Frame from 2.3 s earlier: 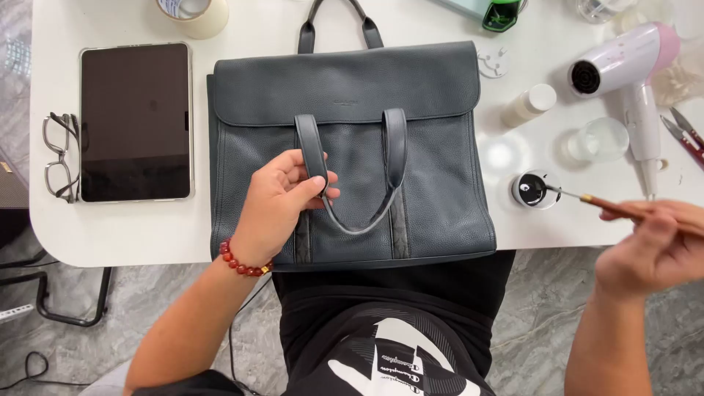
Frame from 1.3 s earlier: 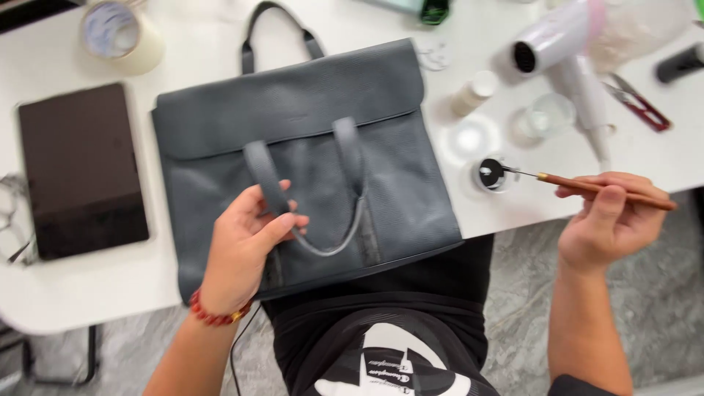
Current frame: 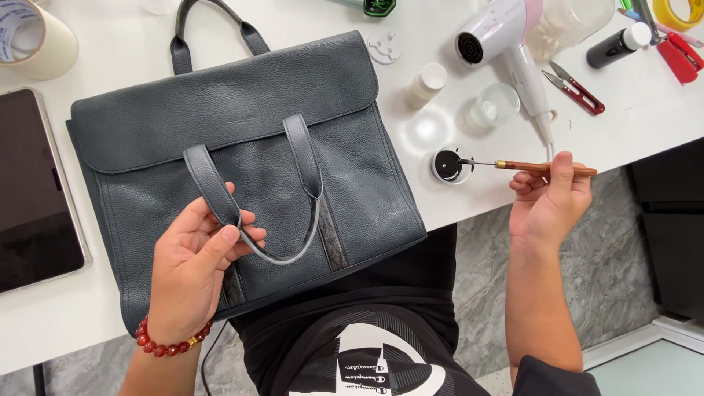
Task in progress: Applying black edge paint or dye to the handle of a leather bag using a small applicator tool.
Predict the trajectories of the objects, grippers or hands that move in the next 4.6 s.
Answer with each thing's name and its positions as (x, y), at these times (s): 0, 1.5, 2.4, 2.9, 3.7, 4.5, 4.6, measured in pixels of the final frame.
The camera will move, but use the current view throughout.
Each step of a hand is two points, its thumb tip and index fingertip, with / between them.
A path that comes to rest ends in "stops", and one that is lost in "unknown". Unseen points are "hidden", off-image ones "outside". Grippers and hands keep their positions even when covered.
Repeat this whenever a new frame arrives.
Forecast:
wooden-handled edge paint applicator: (528, 167) (415, 171) (334, 176) stops
dark gray leather bag with handles: (242, 181) (244, 182) (213, 167) stops
left hand: (229, 225)/(231, 189) (232, 222)/(248, 199) (220, 224)/(230, 195) stops
right hand: (569, 152)/(557, 163) (457, 136)/(444, 165) (351, 138)/(357, 162) (351, 142)/(355, 164) (344, 144)/(351, 166) (348, 141)/(353, 163) (350, 142)/(355, 164)

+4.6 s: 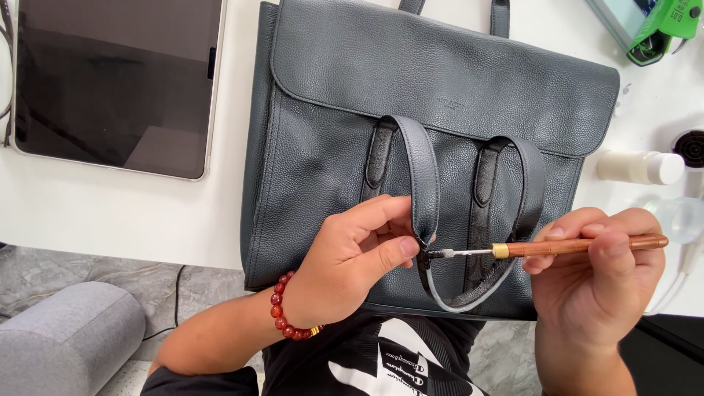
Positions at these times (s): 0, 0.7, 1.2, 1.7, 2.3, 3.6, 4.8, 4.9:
wooden-handled edge paint applicator: (547, 249) (544, 255) (546, 263) (550, 259) (545, 259) (557, 263) (553, 260) (555, 267)
dark gray leather bag with handles: (427, 165) (428, 165) (435, 160) (435, 160) (428, 162) (452, 162) (395, 178) (397, 177)
left hand: (411, 246)/(426, 210) (411, 247)/(426, 214) (410, 243)/(427, 218) (412, 241)/(424, 221) (408, 242)/(419, 217) (418, 243)/(432, 209) (403, 256)/(395, 209) (403, 256)/(395, 209)
right hand: (616, 237)/(590, 253) (605, 238)/(583, 256) (603, 242)/(586, 260) (615, 239)/(594, 257) (609, 240)/(591, 254) (611, 240)/(598, 246) (629, 238)/(596, 252) (633, 240)/(597, 256)

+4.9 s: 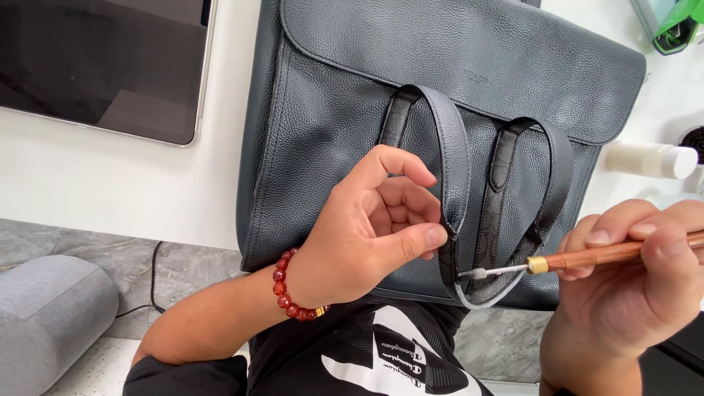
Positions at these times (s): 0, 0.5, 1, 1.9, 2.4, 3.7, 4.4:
wooden-handled edge paint applicator: (583, 259) (584, 264) (589, 265) (589, 257) (585, 260) (585, 267) (588, 276)
dark gray leather bag with handles: (436, 148) (445, 146) (451, 146) (466, 144) (475, 139) (475, 146) (473, 148)
left hand: (435, 237)/(428, 184) (436, 236)/(426, 189) (436, 234)/(427, 192) (439, 229)/(426, 199) (437, 225)/(423, 195) (435, 230)/(423, 201) (437, 232)/(425, 203)
right hand: (677, 236)/(632, 250) (666, 239)/(637, 249) (668, 243)/(641, 256) (664, 232)/(640, 246) (661, 233)/(636, 238) (656, 234)/(631, 252) (654, 243)/(635, 263)

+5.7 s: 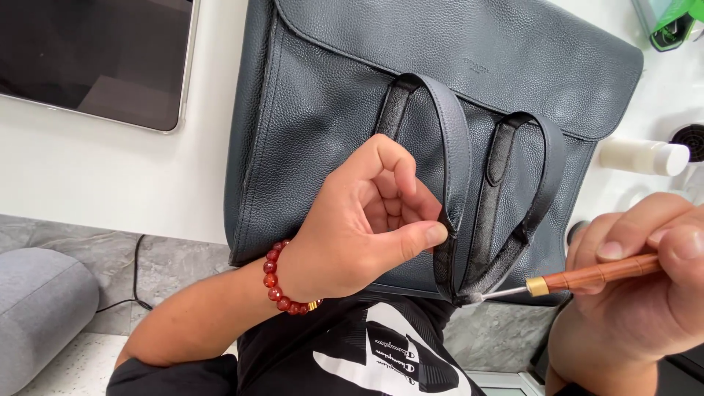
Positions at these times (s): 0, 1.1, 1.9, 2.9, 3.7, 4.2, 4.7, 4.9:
wooden-handled edge paint applicator: (583, 277) (585, 300) (581, 308) (588, 303) (588, 305) (593, 279) (569, 273) (569, 270)
dark gray leather bag with handles: (427, 141) (425, 140) (427, 141) (462, 137) (465, 137) (470, 139) (497, 138) (495, 138)
left hand: (436, 236)/(410, 192) (436, 236)/(405, 195) (433, 235)/(402, 197) (436, 227)/(405, 195) (438, 226)/(404, 197) (432, 229)/(398, 207) (438, 228)/(405, 204) (440, 230)/(405, 206)
right hand: (688, 241)/(646, 256) outside/(686, 273) (701, 292)/(676, 285) (694, 287)/(650, 303) (689, 292)/(640, 310) (672, 249)/(650, 258) (642, 249)/(622, 249) (635, 246)/(613, 250)

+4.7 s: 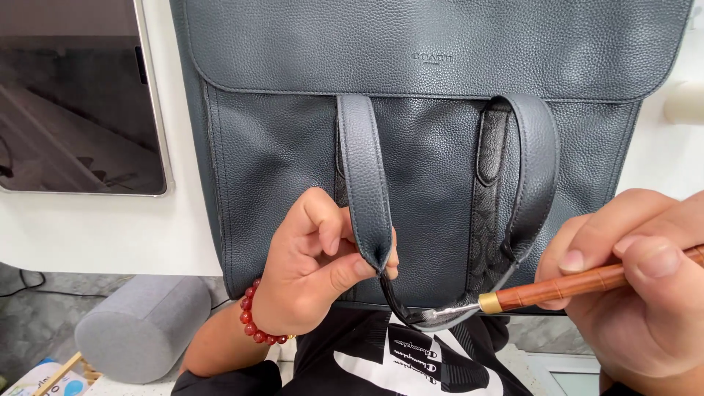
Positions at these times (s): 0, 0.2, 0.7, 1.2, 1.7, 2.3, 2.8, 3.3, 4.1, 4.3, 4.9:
wooden-handled edge paint applicator: (561, 287) (557, 285) (554, 298) (553, 301) (554, 299) (558, 290) (562, 286) (565, 282) outside outside outside
dark gray leather bag with handles: (425, 148) (426, 147) (420, 147) (419, 150) (418, 152) (414, 150) (413, 151) (406, 152) (379, 152) (389, 148) (388, 150)
left hand: (369, 259)/(328, 240) (374, 260)/(331, 241) (370, 259)/(326, 243) (369, 260)/(325, 245) (370, 262)/(329, 245) (368, 258)/(324, 242) (366, 257)/(323, 242) (363, 255)/(321, 240) (337, 246)/(304, 243) (329, 240)/(298, 243) (326, 235)/(297, 237)
right hand: (661, 253)/(633, 253) (646, 251)/(618, 256) (633, 256)/(602, 281) (639, 255)/(608, 293) (640, 256)/(590, 291) (647, 249)/(623, 264) (638, 243)/(623, 259) (632, 231)/(625, 254) outside outside outside

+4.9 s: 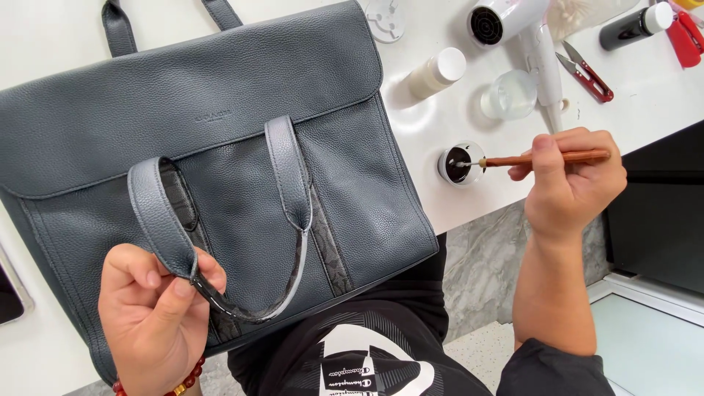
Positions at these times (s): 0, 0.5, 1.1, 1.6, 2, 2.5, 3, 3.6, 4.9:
wooden-handled edge paint applicator: (531, 161) (547, 151) (535, 168) (440, 281) (431, 298) (455, 292) (427, 296) (445, 297) (442, 295)
dark gray leather bag with handles: (215, 192) (215, 193) (223, 186) (212, 180) (207, 179) (209, 177) stops
left hand: (180, 280)/(156, 293) (185, 280)/(158, 290) (205, 271)/(168, 280) (217, 267)/(178, 267) (219, 270)/(180, 273) stops
right hand: (545, 133)/(548, 150) (586, 125)/(588, 143) (579, 145)/(574, 166) (483, 265)/(477, 272) (472, 285)/(479, 276) (494, 274)/(497, 272) (466, 281)/(470, 278) (486, 283)/(491, 278) (484, 279)/(487, 275)

